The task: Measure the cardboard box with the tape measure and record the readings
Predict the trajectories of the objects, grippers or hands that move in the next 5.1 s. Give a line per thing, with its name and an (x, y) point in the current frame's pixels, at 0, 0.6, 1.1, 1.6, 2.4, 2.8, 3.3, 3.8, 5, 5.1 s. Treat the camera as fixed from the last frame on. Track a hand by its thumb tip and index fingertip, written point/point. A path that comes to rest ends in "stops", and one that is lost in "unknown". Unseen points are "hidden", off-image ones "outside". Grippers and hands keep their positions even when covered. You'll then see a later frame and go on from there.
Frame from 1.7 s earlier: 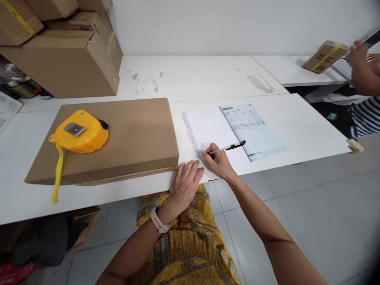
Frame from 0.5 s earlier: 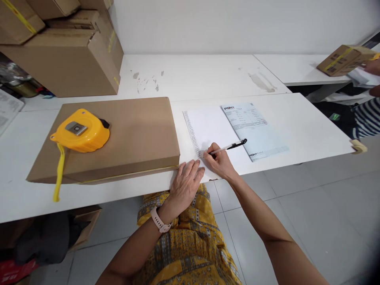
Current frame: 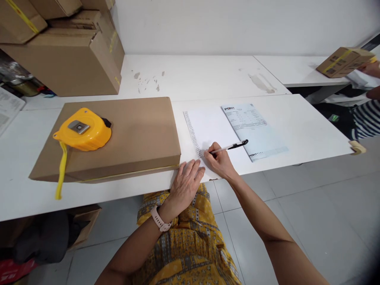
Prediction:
yellow tape measure: (85, 130) (85, 130) (85, 130) (85, 130) (85, 130) (88, 127) (110, 152) outside (21, 134) (21, 134)
black and clear pen: (227, 147) (227, 147) (226, 147) (228, 147) (221, 162) stops
right hand: (205, 152)/(210, 156) (205, 152)/(210, 156) (206, 152)/(211, 155) (206, 151)/(211, 154) (225, 138)/(219, 126) (225, 136)/(218, 127) (146, 113)/(142, 156) (178, 103)/(191, 123) (164, 115)/(157, 117) (165, 115)/(157, 117)

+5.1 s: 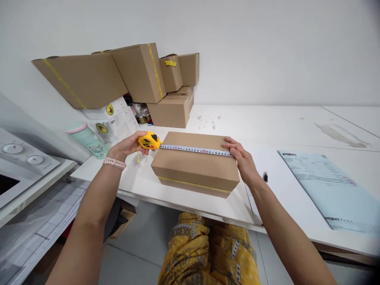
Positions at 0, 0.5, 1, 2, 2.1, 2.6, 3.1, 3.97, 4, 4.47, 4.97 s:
yellow tape measure: (150, 142) (149, 141) (144, 168) (197, 213) (200, 214) (203, 214) (142, 196) (208, 225) (210, 225) (219, 230) (220, 224)
flat cardboard box with yellow tape: (196, 162) (196, 162) (196, 162) (196, 162) (196, 162) (196, 162) (196, 162) (206, 152) stops
left hand: (150, 134)/(155, 142) (149, 134)/(156, 142) (141, 182)/(159, 163) (195, 203)/(216, 205) (198, 203)/(217, 204) (201, 206)/(216, 202) (150, 200)/(144, 182) (218, 241)/(215, 205) (219, 240)/(216, 205) (228, 242)/(223, 209) (233, 238)/(224, 208)
right hand: (230, 147)/(222, 148) (230, 148)/(232, 148) (233, 135)/(240, 148) (202, 133)/(211, 137) (202, 133)/(211, 136) (201, 127)/(210, 133) (248, 169)/(240, 154) (239, 125)/(229, 117) (239, 125)/(228, 116) (227, 132)/(214, 121) (227, 132)/(213, 124)

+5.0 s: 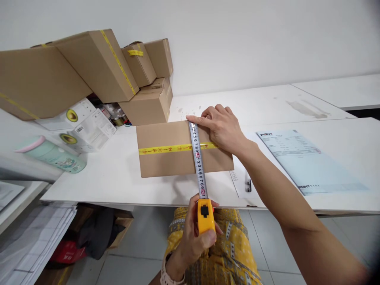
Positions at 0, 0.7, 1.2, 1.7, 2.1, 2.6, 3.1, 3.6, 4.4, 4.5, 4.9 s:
yellow tape measure: (205, 219) (196, 218) (181, 258) (207, 276) (215, 265) (154, 155) (160, 132) stops
black and clear pen: (248, 182) (248, 182) (248, 182) (248, 182) (248, 182) (249, 172) (265, 171) (269, 185) (267, 180) (267, 174) (264, 175)
flat cardboard box with yellow tape: (184, 149) (184, 149) (181, 158) (181, 157) (181, 157) (181, 157) (182, 141) (176, 140) stops
left hand: (217, 232)/(209, 201) (200, 239)/(200, 202) outside/(186, 226) outside/(210, 239) outside/(211, 234) (167, 165)/(143, 141) (173, 137)/(156, 120) (241, 214)/(248, 196) (239, 204)/(243, 192) stops
right hand: (202, 124)/(187, 117) (203, 123)/(189, 115) (200, 177)/(197, 164) (304, 192)/(282, 192) (253, 248)/(243, 231) (244, 165)/(252, 162) (265, 167)/(260, 161) (247, 168)/(242, 171) (238, 172)/(243, 176) (238, 173)/(244, 179) (237, 175)/(243, 180)

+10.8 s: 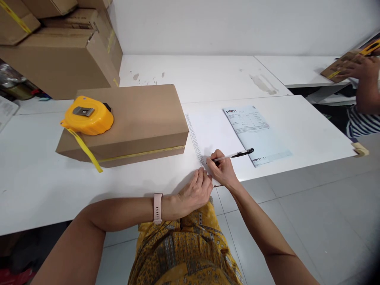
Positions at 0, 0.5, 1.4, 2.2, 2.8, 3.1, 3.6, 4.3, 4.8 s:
yellow tape measure: (88, 116) (88, 116) (88, 116) (88, 116) (88, 116) (88, 116) (91, 117) (154, 200) (31, 109)
black and clear pen: (232, 155) (232, 154) (232, 168) (216, 167) stops
left hand: (207, 187)/(210, 175) (207, 187)/(210, 175) (206, 187)/(211, 176) (161, 204)/(159, 191) (157, 204)/(159, 189) (148, 207)/(153, 196) (106, 127)/(53, 96) (139, 221)/(160, 191) (4, 124)/(26, 105)
right hand: (207, 160)/(213, 164) (207, 160)/(214, 163) (215, 149)/(213, 149) (223, 146)/(216, 134) (222, 146)/(215, 138) (222, 146)/(214, 140) (232, 147)/(230, 136) (188, 196)/(179, 194) (204, 97)/(202, 98)

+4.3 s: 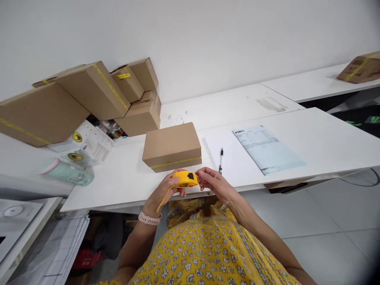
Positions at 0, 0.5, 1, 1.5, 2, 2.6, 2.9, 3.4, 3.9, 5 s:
yellow tape measure: (185, 179) (144, 142) (132, 144) (136, 146) (136, 145) (128, 143) (148, 173) (174, 166) (183, 162) (180, 167)
left hand: (181, 178)/(188, 174) (146, 146)/(144, 141) (127, 142)/(133, 140) (130, 142)/(137, 141) (131, 144)/(138, 142) (122, 143)/(127, 139) (151, 173)/(145, 164) (178, 170)/(169, 161) (193, 164)/(184, 154) (187, 169)/(181, 158)
right hand: (199, 171)/(197, 176) (204, 131)/(205, 130) (197, 133)/(197, 133) (196, 134)/(194, 132) (196, 134)/(194, 132) (196, 129)/(198, 132) (185, 116)/(188, 120) (177, 122)/(176, 125) (177, 123)/(176, 126) (177, 124)/(179, 127)

